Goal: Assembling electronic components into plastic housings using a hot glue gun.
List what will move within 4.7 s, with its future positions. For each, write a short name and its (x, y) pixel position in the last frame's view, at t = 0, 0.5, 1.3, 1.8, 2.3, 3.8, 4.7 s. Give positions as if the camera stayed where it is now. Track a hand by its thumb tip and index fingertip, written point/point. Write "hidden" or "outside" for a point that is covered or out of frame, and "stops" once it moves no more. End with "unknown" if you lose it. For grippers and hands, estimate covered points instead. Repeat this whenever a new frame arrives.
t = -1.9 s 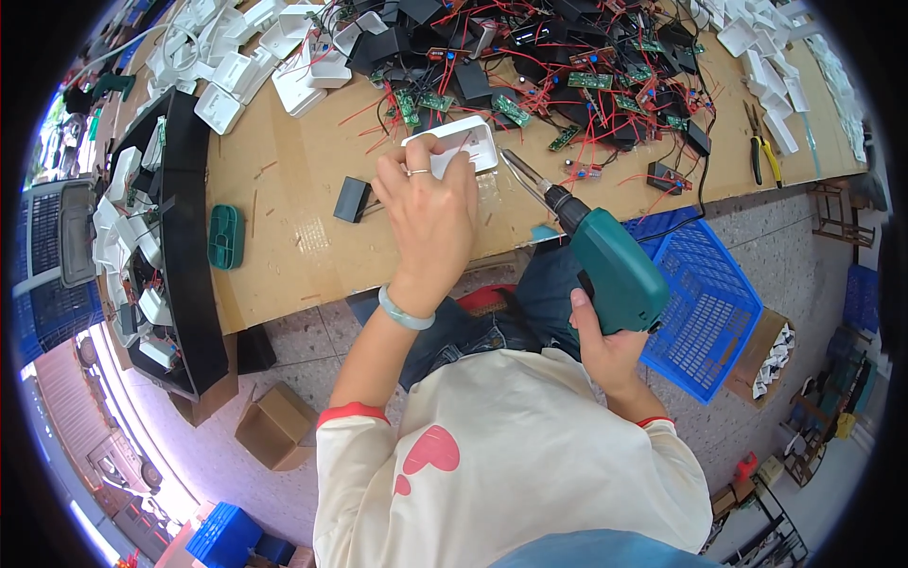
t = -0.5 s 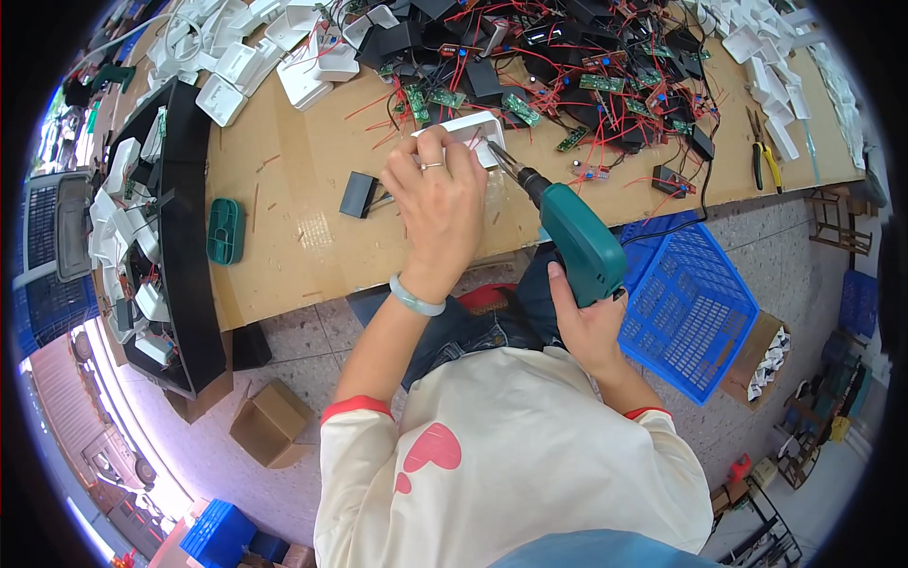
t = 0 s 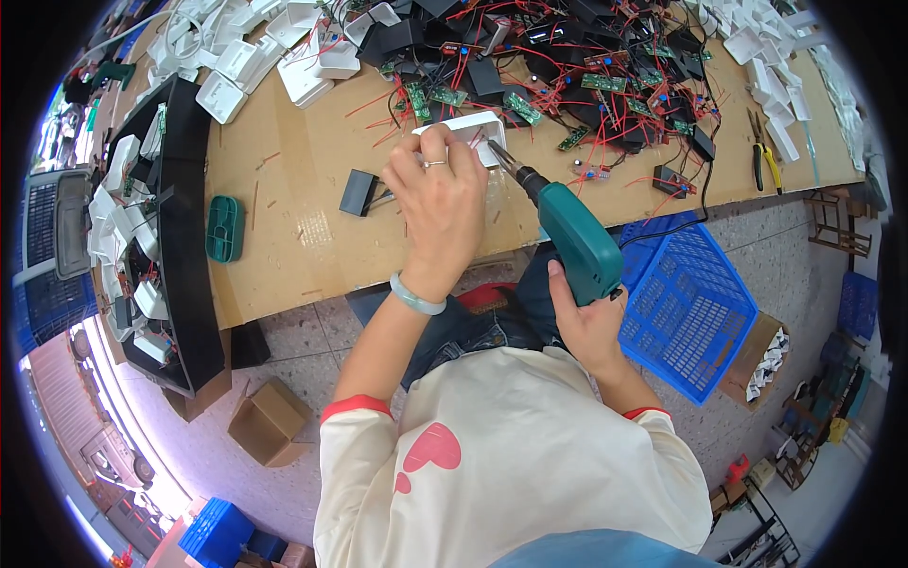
green gun-shaped hot tool: (573, 233) (574, 237) (624, 260) (640, 255) (640, 243) (664, 225) (658, 221)
white plastic housing: (464, 139) (464, 140) (466, 141) (453, 145) (50, 244) hidden hidden
white plastic housing: (220, 98) (220, 98) (220, 98) (220, 98) (220, 98) (442, 167) (429, 172)
black module with wired circuit board: (357, 193) (358, 193) (359, 194) (348, 196) (145, 226) hidden hidden
left hand: (467, 156)/(458, 152) (465, 155)/(453, 150) (468, 159)/(455, 150) (457, 176)/(424, 121) (52, 240)/(68, 233) (406, 174)/(424, 126) outside/(348, 0)
right hand: (552, 270)/(570, 249) (554, 272)/(571, 252) (585, 289)/(599, 270) (599, 281)/(608, 267) (602, 272)/(608, 254) (628, 252)/(629, 252) (621, 250)/(629, 240)

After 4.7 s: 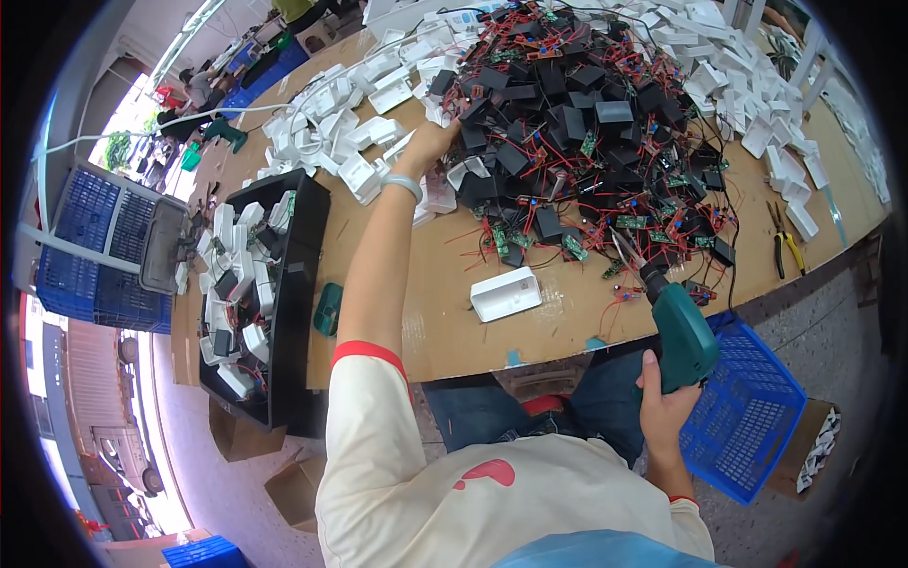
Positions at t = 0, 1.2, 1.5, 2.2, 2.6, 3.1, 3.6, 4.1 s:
green gun-shaped hot tool: (680, 327) (670, 335) (667, 333) (632, 363) (636, 372) (610, 367) (609, 371) (611, 379)
black module with wired circuit board: hidden (442, 260) (444, 261) (417, 282) (426, 301) (427, 308) stops
bunch of black modules with red wires: (457, 108) (434, 247) stops
left hand: (461, 118)/(446, 135) (398, 298)/(399, 291) (405, 354)/(417, 329) (428, 341)/(431, 338) (489, 312)/(492, 304) (514, 301)/(507, 300) (519, 300)/(514, 299) (503, 301)/(498, 299)
right hand: (649, 353)/(657, 345) (633, 364)/(638, 353) (633, 364)/(640, 353) (607, 388)/(614, 374) (607, 396)/(615, 382) (590, 392)/(605, 371) (589, 395)/(603, 375) (588, 403)/(601, 382)

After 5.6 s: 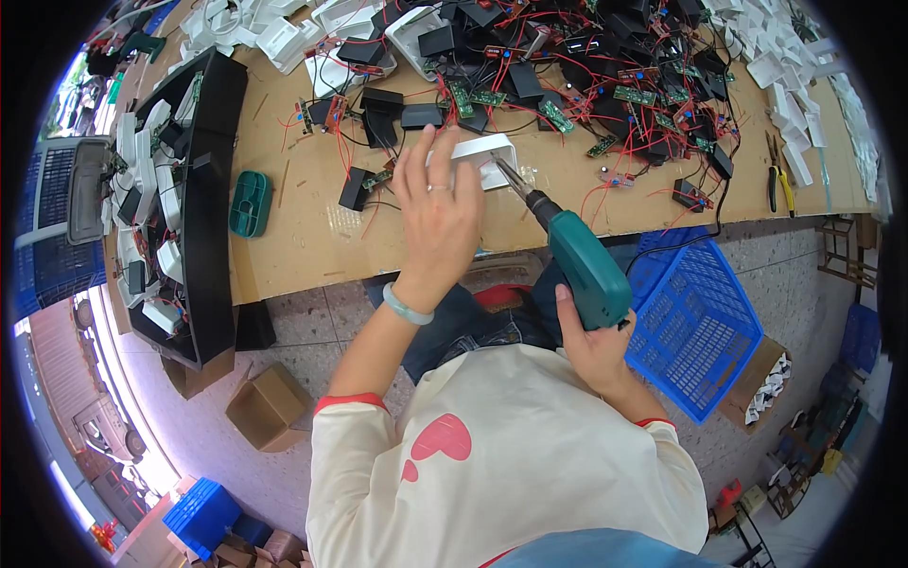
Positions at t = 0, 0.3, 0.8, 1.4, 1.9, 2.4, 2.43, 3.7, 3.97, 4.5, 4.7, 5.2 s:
green gun-shaped hot tool: (583, 261) (645, 297) (605, 273) (583, 257) (580, 257) (577, 259) (577, 260) (616, 296) (617, 296) (618, 302) (607, 301) (603, 298)
black module with wired circuit board: (356, 189) (352, 189) (372, 206) (372, 207) (372, 207) (372, 207) (372, 207) (373, 208) (370, 217) (374, 207) (374, 207) (365, 203)
left hand: (471, 176)/(467, 167) (358, 216)/(355, 217) (479, 173)/(474, 168) (483, 169)/(478, 165) (484, 172)/(480, 170) (485, 172)/(481, 171) (485, 173)/(481, 171) (486, 176)/(479, 169) (471, 175)/(457, 168) (485, 185)/(478, 183) (482, 185)/(475, 183) (475, 180)/(470, 174)
right hand: (560, 293)/(575, 269) (598, 316)/(609, 292) (576, 300)/(589, 283) (557, 289)/(577, 262) (557, 288)/(577, 261) (558, 287)/(576, 265) (558, 287)/(576, 264) (577, 320)/(588, 301) (577, 320)/(589, 301) (579, 324)/(592, 305) (573, 326)/(586, 308) (568, 323)/(580, 304)

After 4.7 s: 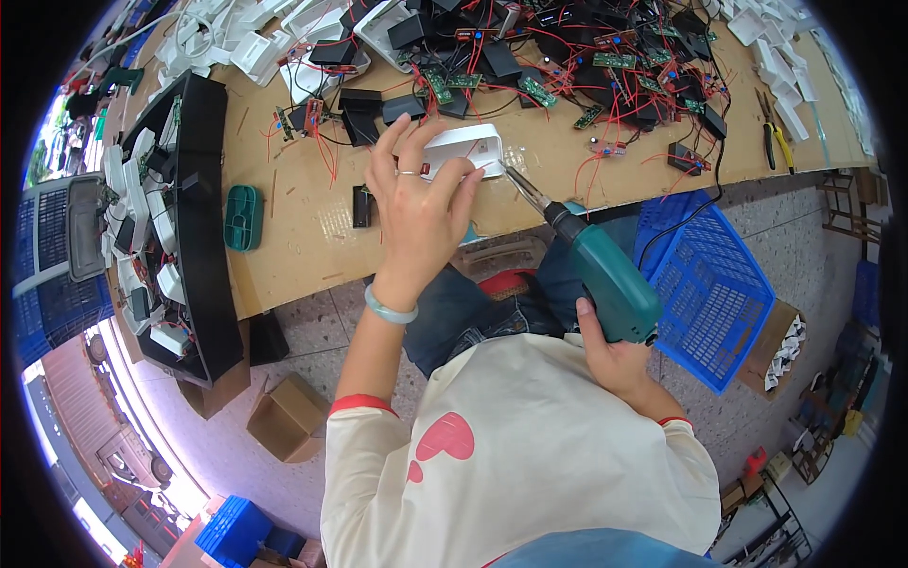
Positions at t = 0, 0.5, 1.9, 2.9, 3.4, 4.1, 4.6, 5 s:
green gun-shaped hot tool: (611, 275) (606, 273) (563, 219) (579, 225) (609, 237) (648, 226) (648, 219) (644, 215)
white plastic housing: (461, 153) (452, 148) (453, 141) (452, 140) (453, 138) (88, 226) (103, 223) hidden
black module with wired circuit board: (362, 206) (354, 204) (353, 203) (353, 204) (352, 202) (209, 177) (136, 230) hidden
left hand: (468, 170)/(461, 169) (462, 167)/(456, 161) (459, 154)/(451, 148) (459, 154)/(449, 150) (455, 151)/(446, 148) (72, 248)/(74, 206) (99, 226)/(92, 245) (241, 70)/(228, 87)
right hand: (579, 304)/(590, 285) (573, 302)/(584, 281) (551, 253)/(564, 227) (559, 261)/(573, 234) (575, 269)/(584, 250) (607, 259)/(615, 241) (613, 249)/(616, 234) (609, 249)/(616, 233)

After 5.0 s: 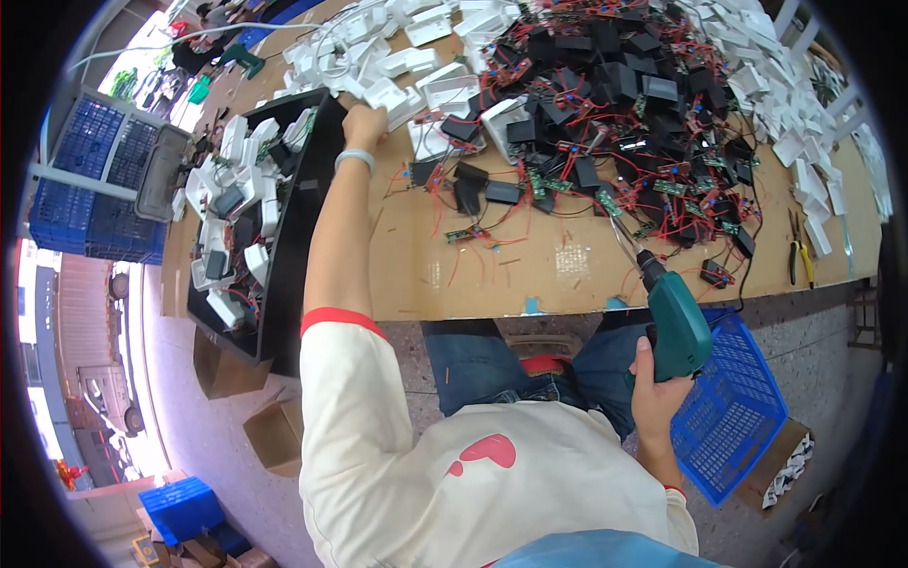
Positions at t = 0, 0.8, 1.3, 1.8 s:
green gun-shaped hot tool: (677, 318) (718, 323) (727, 334) (672, 332)
white plastic housing: (383, 99) (568, 230) stops
black module with wired circuit board: hidden hidden (476, 63) (463, 295)
left hand: (380, 102)/(362, 111) (560, 183)/(555, 139) (457, 23)/(470, 14) (549, 246)/(548, 243)
right hand: (644, 341)/(653, 330) (679, 337)/(687, 330) (689, 347)/(696, 337) (641, 353)/(650, 337)

